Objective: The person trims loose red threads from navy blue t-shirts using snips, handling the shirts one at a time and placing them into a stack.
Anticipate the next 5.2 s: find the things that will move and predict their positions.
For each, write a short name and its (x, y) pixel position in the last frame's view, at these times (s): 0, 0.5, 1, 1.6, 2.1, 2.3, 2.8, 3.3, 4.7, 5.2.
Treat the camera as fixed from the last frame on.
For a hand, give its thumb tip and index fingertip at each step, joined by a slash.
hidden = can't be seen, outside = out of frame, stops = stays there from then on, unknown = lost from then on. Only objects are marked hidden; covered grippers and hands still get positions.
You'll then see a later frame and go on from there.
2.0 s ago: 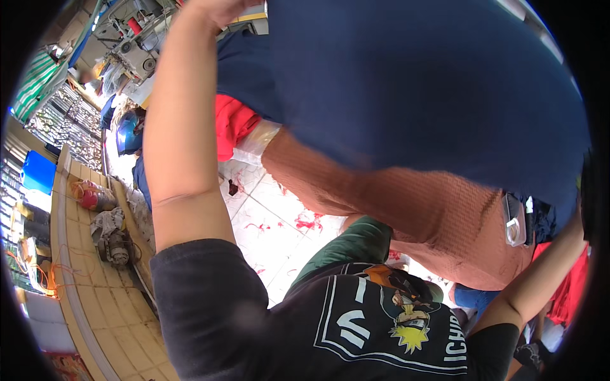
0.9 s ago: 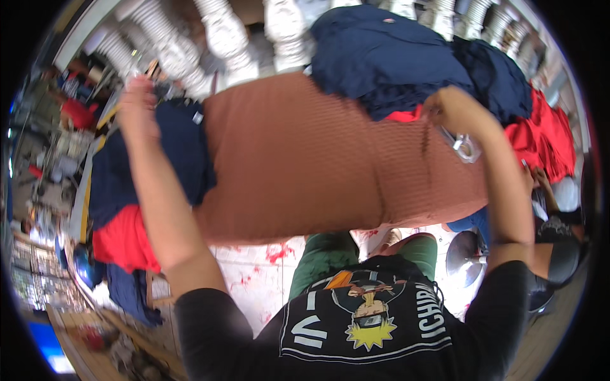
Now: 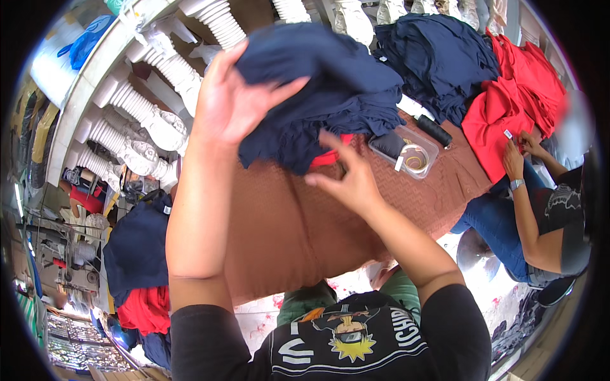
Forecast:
navy blue t-shirt: (315, 69) (191, 189) (214, 233) (314, 221) (314, 231) (304, 231) (289, 235) (287, 236) stops
thread snips with white loop: (313, 175) (288, 184) (311, 241) (426, 199) (437, 198) (428, 200) (368, 256) (345, 254) (342, 253) (330, 259)
left hand: (238, 46)/(276, 41) (22, 140)/(31, 126) (86, 84)/(97, 74) (337, 258)/(337, 245) (339, 271)/(340, 267) (266, 231)/(269, 222) (332, 263)/(330, 248) (328, 257)/(328, 250) (319, 256)/(317, 251) (315, 263)/(315, 258)
right hand: (314, 174)/(331, 138) (283, 207)/(273, 186) (275, 258)/(284, 253) (408, 202)/(410, 198) (418, 201)/(417, 194) (407, 206)/(406, 198) (357, 261)/(358, 252) (342, 258)/(341, 249) (337, 256)/(335, 248) (334, 264)/(330, 256)

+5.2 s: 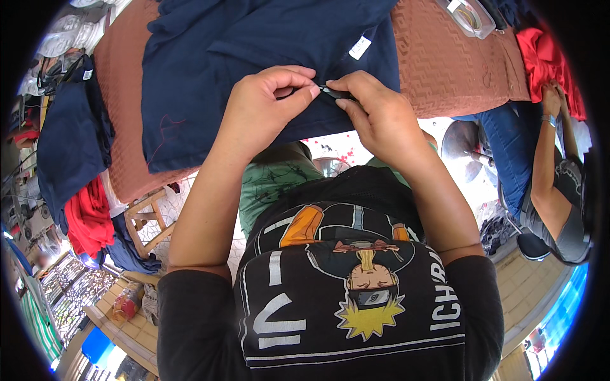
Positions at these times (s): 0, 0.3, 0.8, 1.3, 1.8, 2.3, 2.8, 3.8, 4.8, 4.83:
navy blue t-shirt: (257, 52) (262, 46) (262, 46) (260, 44) (256, 47) (253, 52) (261, 46) (284, 62) (290, 15) (290, 15)
thread snips with white loop: (338, 94) (368, 78) (362, 85) (354, 88) (342, 84) (372, 80) (374, 80) (464, 103) (414, 74) (418, 75)
left hand: (310, 98)/(309, 91) (297, 130)/(292, 109) (327, 87)/(331, 73) (316, 70)/(316, 65) (323, 74)/(318, 69) (307, 135)/(300, 124) (179, 118)/(171, 115) (290, 39)/(291, 33) (362, 66)/(358, 68) (357, 66)/(352, 73)
right hand: (344, 104)/(339, 89) (362, 82)/(356, 66) (354, 88)/(352, 75) (350, 93)/(346, 81) (342, 90)/(339, 76) (367, 86)/(363, 63) (374, 88)/(366, 65) (444, 115)/(443, 103) (406, 76)/(406, 58) (408, 76)/(408, 58)

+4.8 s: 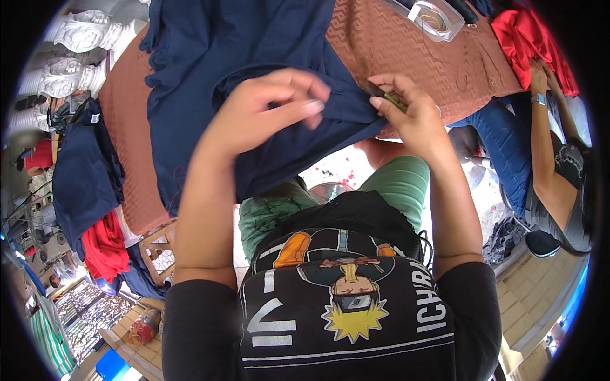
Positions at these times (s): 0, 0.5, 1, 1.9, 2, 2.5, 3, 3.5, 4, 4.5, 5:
navy blue t-shirt: (243, 71) (239, 85) (233, 79) (223, 81) (223, 81) (240, 90) (240, 90) (240, 90) (240, 90) (245, 86) (210, 100)
thread snips with white loop: (384, 96) (352, 83) (352, 93) (346, 98) (345, 97) (353, 94) (364, 87) (349, 203) (370, 170) (355, 78) (419, 38)
left hand: (312, 107)/(312, 113) (340, 97)/(329, 72) (324, 75)/(317, 74) (326, 73)/(321, 71) (326, 73)/(321, 72) (317, 60)/(316, 65) (304, 170)/(301, 151) (250, 212)/(252, 198) (280, 189)/(282, 177) (222, 94)/(201, 77) (291, 27)/(294, 3)
right hand: (374, 99)/(373, 80) (344, 89)/(344, 76) (346, 98)/(347, 84) (345, 101)/(345, 90) (342, 101)/(343, 91) (347, 98)/(348, 87) (356, 93)/(357, 76) (350, 205)/(328, 187) (369, 180)/(366, 172) (344, 86)/(349, 66) (365, 57)/(377, 8)

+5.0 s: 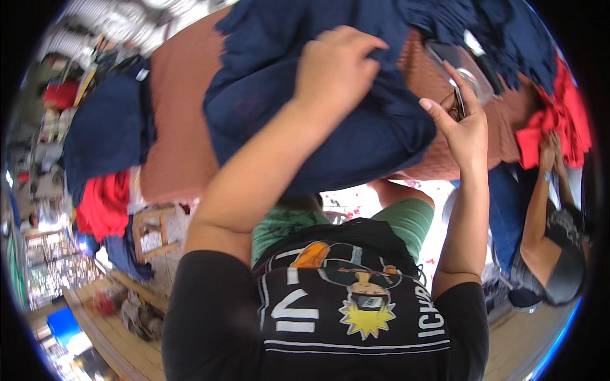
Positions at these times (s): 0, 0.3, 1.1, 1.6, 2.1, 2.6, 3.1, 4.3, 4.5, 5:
navy blue t-shirt: (291, 95) (316, 108) (322, 101) (322, 101) (322, 101) (322, 101) (322, 101) (322, 101) (324, 108) (308, 119)
thread snips with white loop: (459, 102) (466, 76) (321, 113) (323, 156) (323, 132) (321, 130) (333, 126) (326, 226) (361, 177) (429, 106)
left hand: (370, 64)/(380, 46) (289, 127)/(284, 96) (309, 144)/(304, 136) (308, 141)/(306, 141) (295, 136)/(298, 133) (296, 135)/(299, 134) (262, 203)/(263, 206) (245, 223)/(241, 211) (265, 188)/(257, 171) (191, 141)/(197, 132)
right hand: (417, 106)/(435, 71) (441, 65)/(434, 53) (316, 115)/(313, 106) (318, 160)/(316, 148) (324, 140)/(323, 126) (324, 136)/(322, 125) (331, 133)/(328, 118) (324, 225)/(316, 219) (347, 184)/(337, 174) (394, 112)/(394, 108)

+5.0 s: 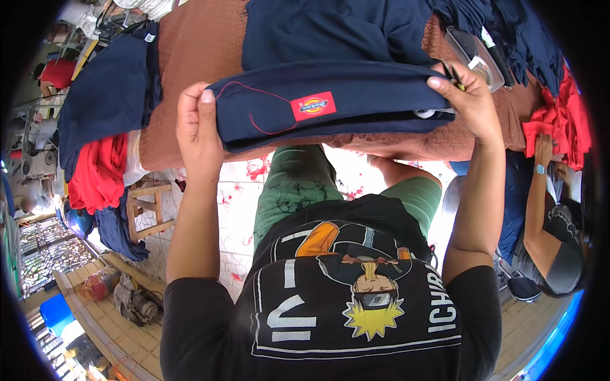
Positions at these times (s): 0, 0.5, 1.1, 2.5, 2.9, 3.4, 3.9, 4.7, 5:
navy blue t-shirt: (334, 81) (334, 57) stops
thread snips with white loop: (455, 79) (379, 77) (372, 83) (329, 100) (336, 104) (336, 105) (336, 105) (335, 109) (331, 109)
left hand: (204, 96)/(211, 88) (295, 92)/(295, 78) (283, 49)/(286, 50) (302, 94)/(299, 86) (305, 126)/(302, 109) (301, 121)/(299, 109) (298, 117)/(299, 108) (295, 109)/(299, 109) (286, 140)/(288, 140)
right hand: (422, 81)/(421, 79) (359, 75)/(364, 61) (354, 80)/(353, 65) (325, 104)/(326, 96) (330, 107)/(331, 101) (330, 110)/(332, 101) stops

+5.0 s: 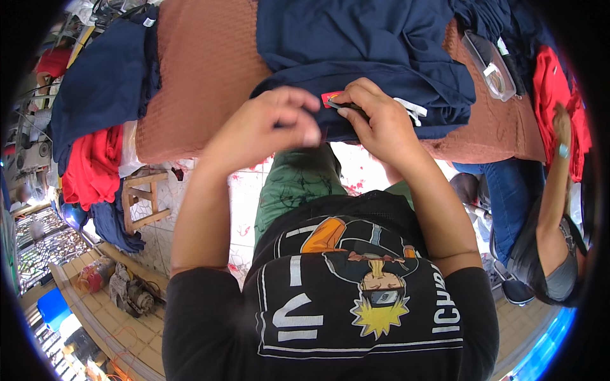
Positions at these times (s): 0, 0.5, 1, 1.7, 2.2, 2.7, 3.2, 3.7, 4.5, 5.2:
navy blue t-shirt: (355, 55) (358, 49) outside (317, 2) (288, 56) (302, 63) (306, 58) (300, 53) (331, 50) (303, 59)
thread snips with white loop: (347, 107) (436, 79) (562, 107) (461, 74) (417, 122) (425, 112) (424, 117) (419, 119) (424, 120) (413, 115)
left hand: (302, 138)/(302, 137) (274, 92)/(258, 71) (143, 42)/(137, 40) (153, 85)/(162, 78) (377, 111)/(387, 90) (382, 89)/(385, 74) (399, 111)/(405, 99) (391, 96)/(382, 99) (411, 139)/(394, 129) (384, 105)/(380, 103)
right hand: (345, 112)/(343, 100) (431, 83)/(435, 65) (553, 87)/(550, 82) (438, 64)/(438, 55) (400, 120)/(396, 113) (408, 109)/(403, 110) (411, 112)/(410, 109) (414, 122)/(416, 112) (420, 123)/(423, 111) (399, 115)/(397, 107)

